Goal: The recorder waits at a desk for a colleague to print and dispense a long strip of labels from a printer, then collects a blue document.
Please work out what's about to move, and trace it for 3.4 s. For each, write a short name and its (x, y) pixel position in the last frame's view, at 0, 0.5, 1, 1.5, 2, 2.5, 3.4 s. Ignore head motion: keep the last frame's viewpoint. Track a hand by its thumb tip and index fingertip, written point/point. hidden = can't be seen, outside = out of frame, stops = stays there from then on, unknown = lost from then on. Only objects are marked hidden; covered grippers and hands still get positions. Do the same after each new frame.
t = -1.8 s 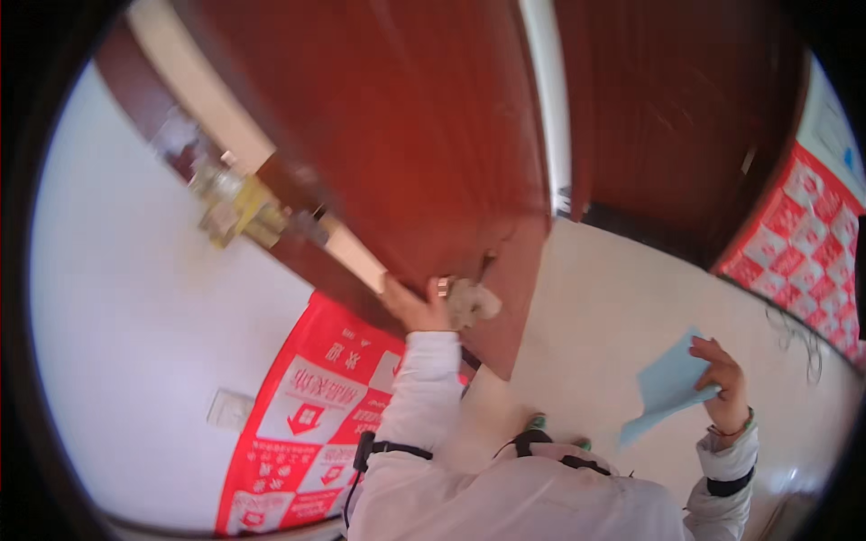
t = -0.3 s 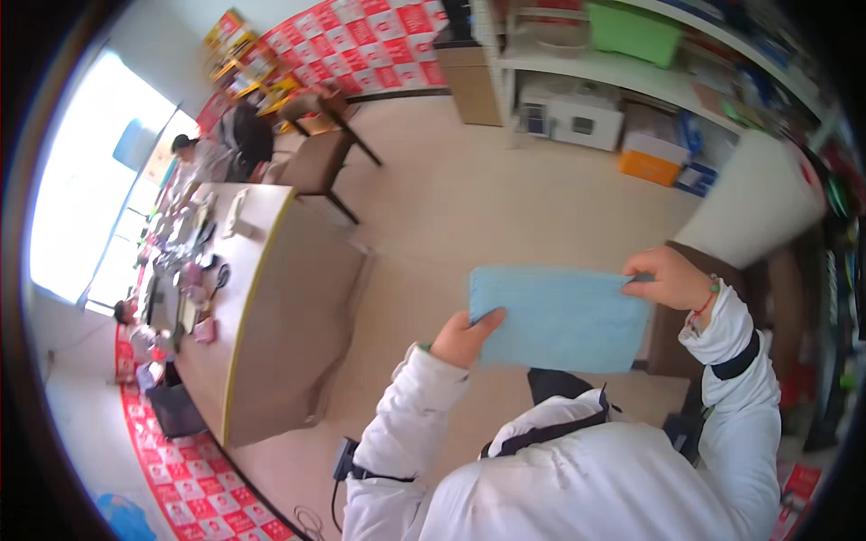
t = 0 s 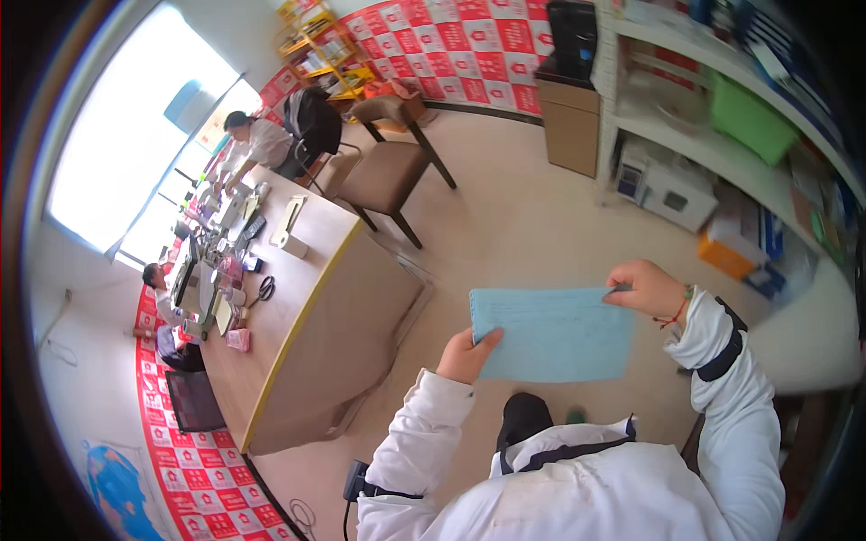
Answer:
light blue paper sheet: (552, 334) (466, 91) (391, 64) (367, 62) (323, 93) (287, 120) (258, 166)
left hand: (500, 328)/(507, 331) (451, 123)/(453, 132) (389, 86)/(389, 90) (363, 80)/(364, 85) (330, 112)/(331, 116) (297, 142)/(298, 148) (274, 186)/(276, 191)
right hand: (615, 298)/(618, 289) (597, 122)/(596, 117) (468, 45)/(469, 45) (461, 35)/(461, 36) (410, 47)/(410, 48) (347, 74)/(347, 76) (342, 94)/(343, 95)

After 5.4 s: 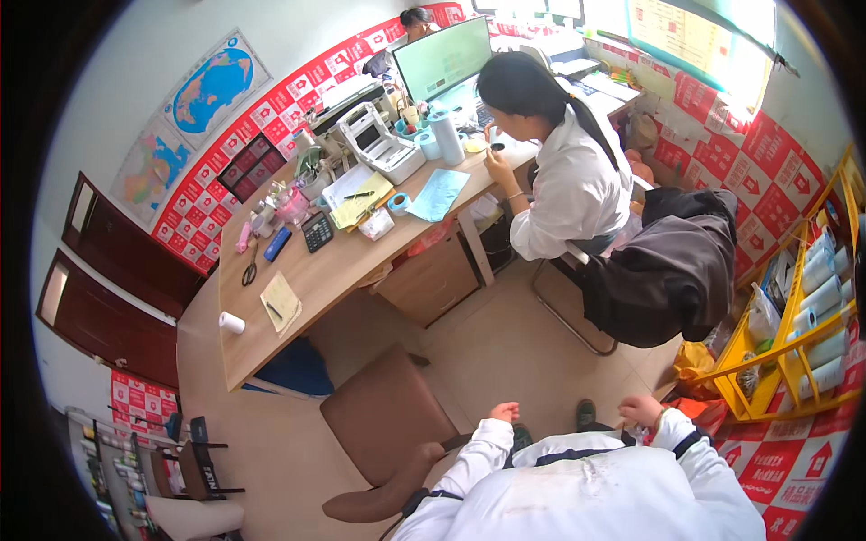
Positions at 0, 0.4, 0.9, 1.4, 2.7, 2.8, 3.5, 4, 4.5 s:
left hand: (507, 406)/(510, 397) (543, 384)/(547, 375) (550, 399)/(552, 394) (559, 406)/(562, 402) (562, 414)/(564, 411) unknown
right hand: (623, 412)/(621, 409) (563, 428)/(559, 417) (571, 446)/(569, 443) unknown

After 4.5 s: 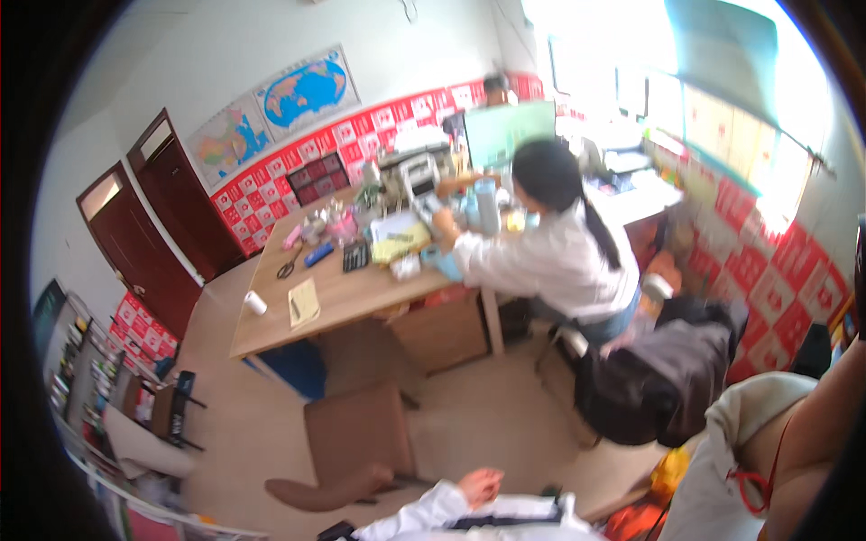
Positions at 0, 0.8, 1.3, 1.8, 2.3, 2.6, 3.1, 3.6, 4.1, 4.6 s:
left hand: (499, 474)/(500, 478) (507, 473)/(510, 471) (503, 478)/(505, 477) (492, 487)/(498, 481) (472, 475)/(477, 474) (436, 493)/(438, 491) (427, 491)/(430, 490) (404, 484)/(406, 482) (502, 457)/(502, 443) (515, 450)/(512, 447)
right hand: (767, 538)/(761, 529) outside unknown

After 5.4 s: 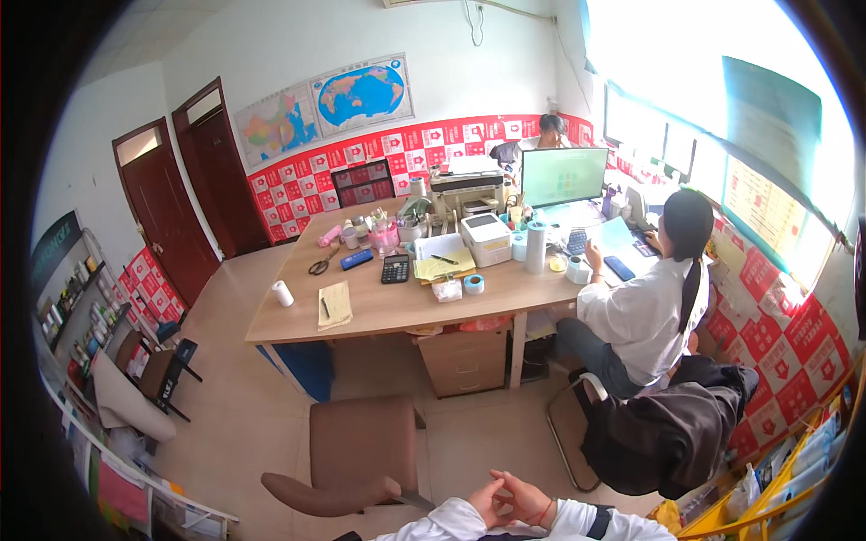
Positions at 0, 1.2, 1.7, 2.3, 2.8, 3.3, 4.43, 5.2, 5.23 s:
left hand: (504, 481)/(510, 480) (524, 480)/(535, 490) (521, 479)/(532, 486) (527, 476)/(538, 485) (524, 476)/(533, 485) (514, 478)/(525, 485) (525, 483)/(536, 489) stops
right hand: (508, 475)/(495, 475) (531, 477)/(512, 478) (534, 474)/(511, 479) (534, 475)/(516, 479) (530, 473)/(511, 477) (524, 472)/(499, 482) (533, 477)/(509, 489) stops

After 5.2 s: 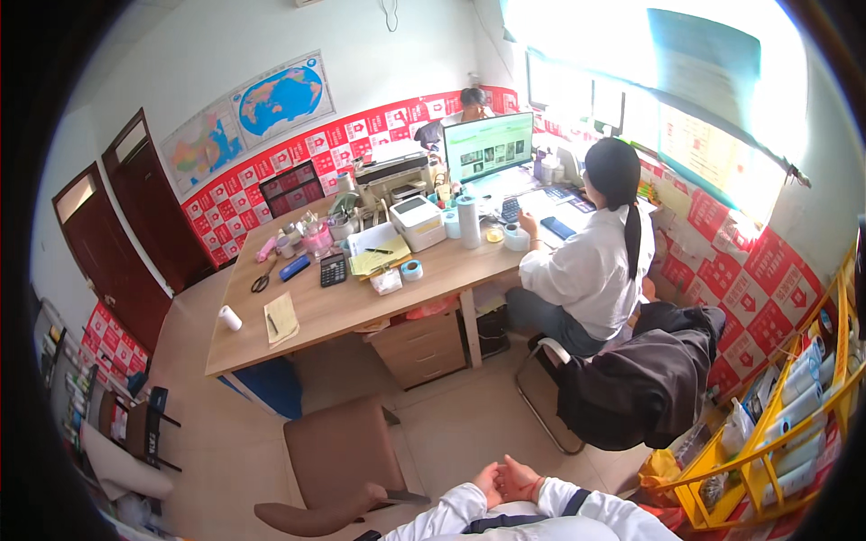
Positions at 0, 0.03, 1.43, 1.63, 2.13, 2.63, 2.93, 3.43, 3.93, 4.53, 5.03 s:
right hand: (506, 455)/(484, 472) (506, 455)/(484, 472) (502, 454)/(484, 469) (492, 459)/(476, 474) (487, 468)/(482, 478) (491, 465)/(485, 477) (495, 463)/(488, 475) (494, 461)/(484, 474) (491, 456)/(481, 471) stops

